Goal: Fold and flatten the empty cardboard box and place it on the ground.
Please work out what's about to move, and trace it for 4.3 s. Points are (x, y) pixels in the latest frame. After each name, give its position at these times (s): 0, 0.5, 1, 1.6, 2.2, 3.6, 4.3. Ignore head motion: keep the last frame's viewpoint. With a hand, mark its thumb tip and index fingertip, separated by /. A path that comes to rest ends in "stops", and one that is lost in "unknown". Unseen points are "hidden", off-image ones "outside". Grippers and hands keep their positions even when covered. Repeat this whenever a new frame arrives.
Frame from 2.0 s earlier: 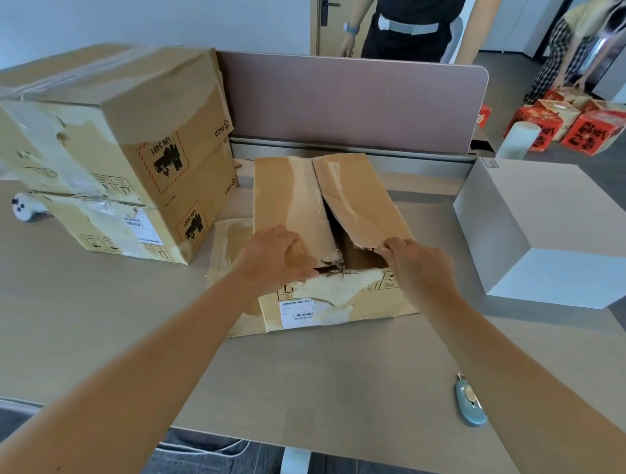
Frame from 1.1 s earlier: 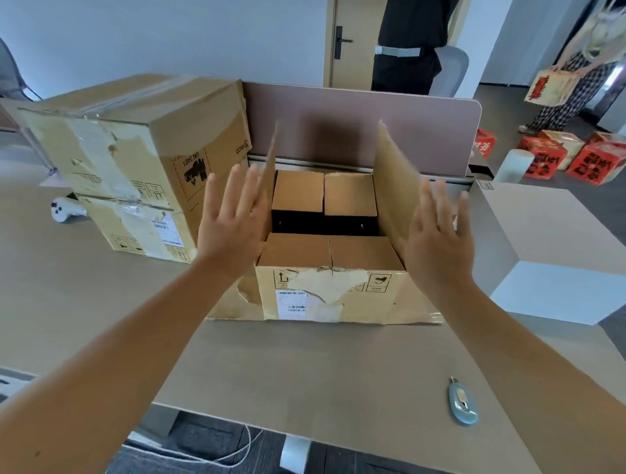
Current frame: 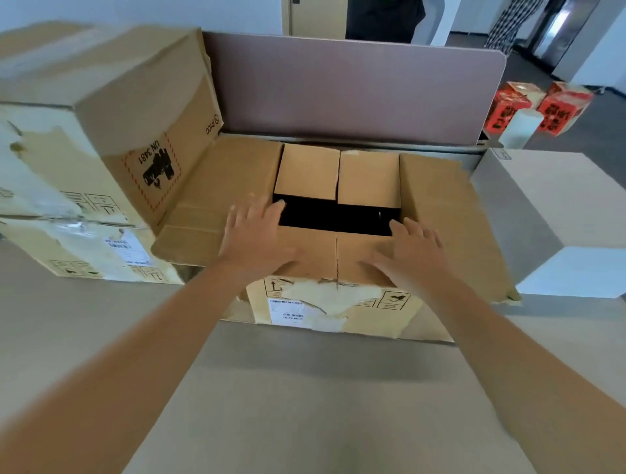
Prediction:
open brown cardboard box with shipping label: (335, 237) (336, 234) (336, 283) (341, 282) (336, 250) (333, 243) (337, 258)
left hand: (305, 243)/(284, 193) (338, 231)/(315, 211) (327, 263)/(288, 217) (307, 378)/(295, 340) (329, 215)/(311, 201) (315, 170)/(299, 139) (329, 258)/(317, 214)
right hand: (363, 249)/(389, 214) (352, 227)/(370, 208) (390, 237)/(401, 257) (367, 375)/(378, 363) (361, 221)/(368, 202) (372, 182)/(392, 153) (373, 253)/(386, 214)

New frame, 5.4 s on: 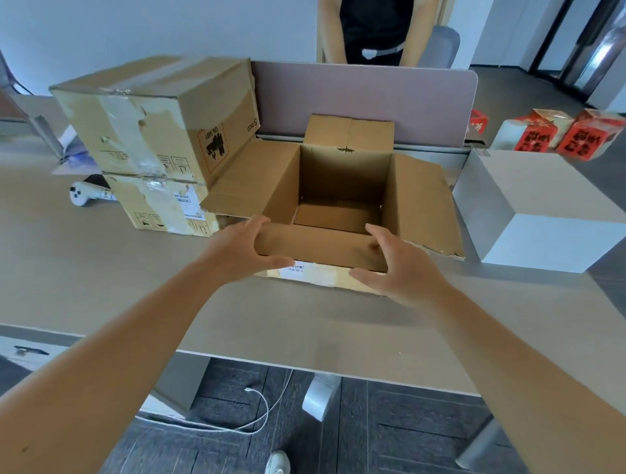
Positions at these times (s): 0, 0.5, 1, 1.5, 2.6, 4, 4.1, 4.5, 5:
open brown cardboard box with shipping label: (335, 207) (337, 205) (333, 203) (379, 186) (430, 166) (376, 248) (363, 244) (328, 260) (338, 265)
left hand: (292, 256)/(271, 217) (265, 197)/(251, 204) (280, 196)/(262, 208) (357, 157)/(321, 141) (437, 282)/(414, 190) (338, 320)/(355, 277) (319, 312)/(335, 272) (307, 298)/(309, 249) (321, 244)/(313, 215)
right hand: (347, 268)/(362, 219) (386, 214)/(387, 228) (371, 221)/(372, 226) (430, 167)/(435, 161) (532, 139)/(560, 130) (442, 292)/(465, 286) (414, 288)/(432, 282) (414, 281)/(451, 270) (368, 229)/(379, 209)

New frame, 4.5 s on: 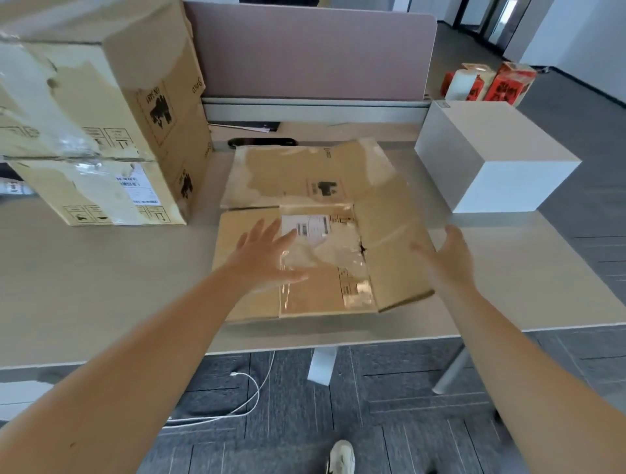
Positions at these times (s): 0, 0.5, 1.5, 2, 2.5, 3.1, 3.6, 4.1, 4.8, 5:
open brown cardboard box with shipping label: (318, 230) (322, 231) (316, 233) (315, 233) (318, 212) (334, 176) (39, 391) hidden hidden hidden
left hand: (305, 273)/(296, 221) (302, 215)/(287, 185) (255, 204)/(222, 197) (246, 204)/(219, 211) (240, 173)/(220, 178) (211, 186)/(177, 203) outside unknown
right hand: (412, 239)/(443, 222) (350, 192)/(357, 170) (373, 208)/(394, 210) (376, 195)/(388, 196) (391, 171)/(398, 184) (437, 150)/(459, 168) (248, 226)/(278, 239) unknown

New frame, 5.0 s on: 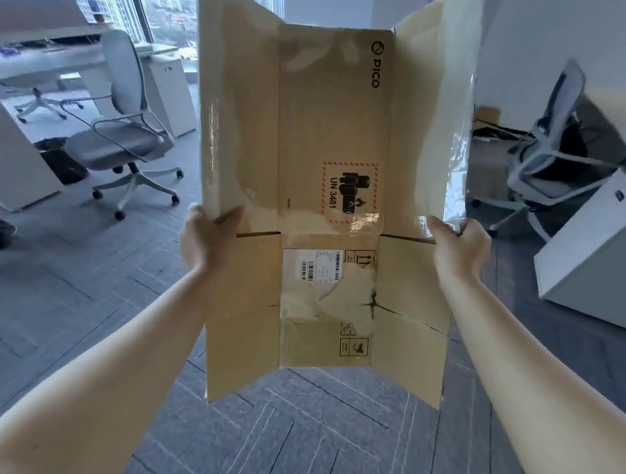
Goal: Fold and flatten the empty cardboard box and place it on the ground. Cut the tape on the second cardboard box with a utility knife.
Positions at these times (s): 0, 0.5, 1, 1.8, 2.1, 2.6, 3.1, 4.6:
open brown cardboard box with shipping label: (333, 210) (287, 140) (289, 117) (286, 142) (289, 169) (294, 199) (295, 202) (292, 102)
left hand: (237, 202)/(217, 211) (233, 122)/(221, 129) (251, 94)/(244, 99) (263, 123)/(262, 124) (268, 151)/(267, 152) (276, 185)/(275, 185) (280, 190)/(276, 183) (332, 93)/(341, 96)
right hand: (432, 212)/(449, 232) (338, 133)/(345, 138) (327, 108)/(329, 113) (312, 137)/(310, 133) (312, 163)/(315, 165) (314, 196)/(316, 197) (315, 200)/(322, 200) (326, 99)/(334, 104)

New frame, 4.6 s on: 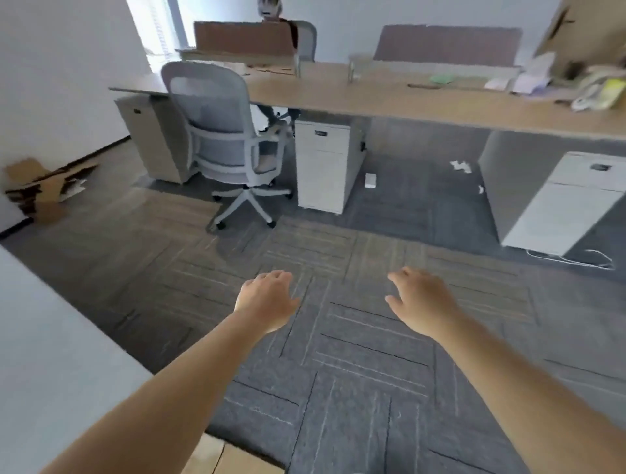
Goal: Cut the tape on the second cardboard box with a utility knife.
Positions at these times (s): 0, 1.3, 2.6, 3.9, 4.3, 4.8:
left hand: (300, 290)/(291, 273) outside outside outside outside outside
right hand: (385, 288)/(388, 275) outside outside outside outside outside

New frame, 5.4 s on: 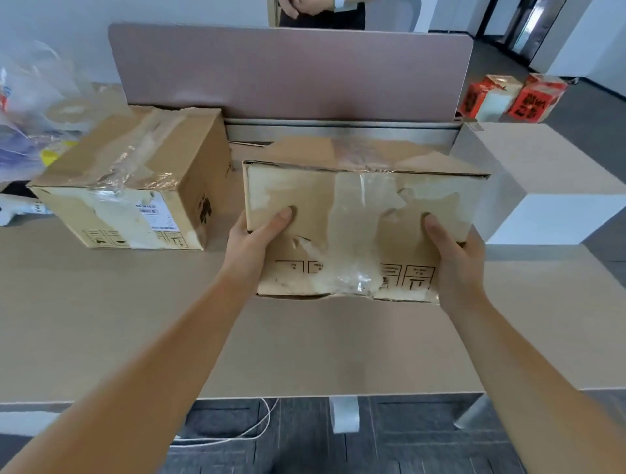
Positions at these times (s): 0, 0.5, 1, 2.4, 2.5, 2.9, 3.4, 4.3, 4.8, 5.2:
taped brown cardboard box: (360, 215) (345, 217) (341, 216) (355, 218) (355, 218) (353, 207) (372, 197) (380, 199) (381, 213) (382, 209)
small light-blue utility knife: (488, 331) (488, 331) (488, 331) (519, 299) (515, 287) (474, 255) (505, 273) (487, 255) (499, 256) (501, 254)
left hand: (292, 211)/(282, 203) (301, 268)/(286, 246) (301, 274)/(282, 256) (496, 314)/(506, 271) (495, 289)/(505, 244) (414, 257)/(413, 210) (474, 222)/(449, 187) (456, 236)/(463, 205) (475, 245)/(477, 212) (475, 247)/(484, 217)
right hand: (416, 217)/(423, 210) (392, 265)/(396, 252) (390, 269)/(398, 264) (506, 315)/(519, 290) (503, 302)/(514, 277) (456, 263)/(467, 245) (502, 262)/(511, 258) (488, 239)/(488, 235) (501, 242)/(498, 234) (500, 240)/(492, 234)

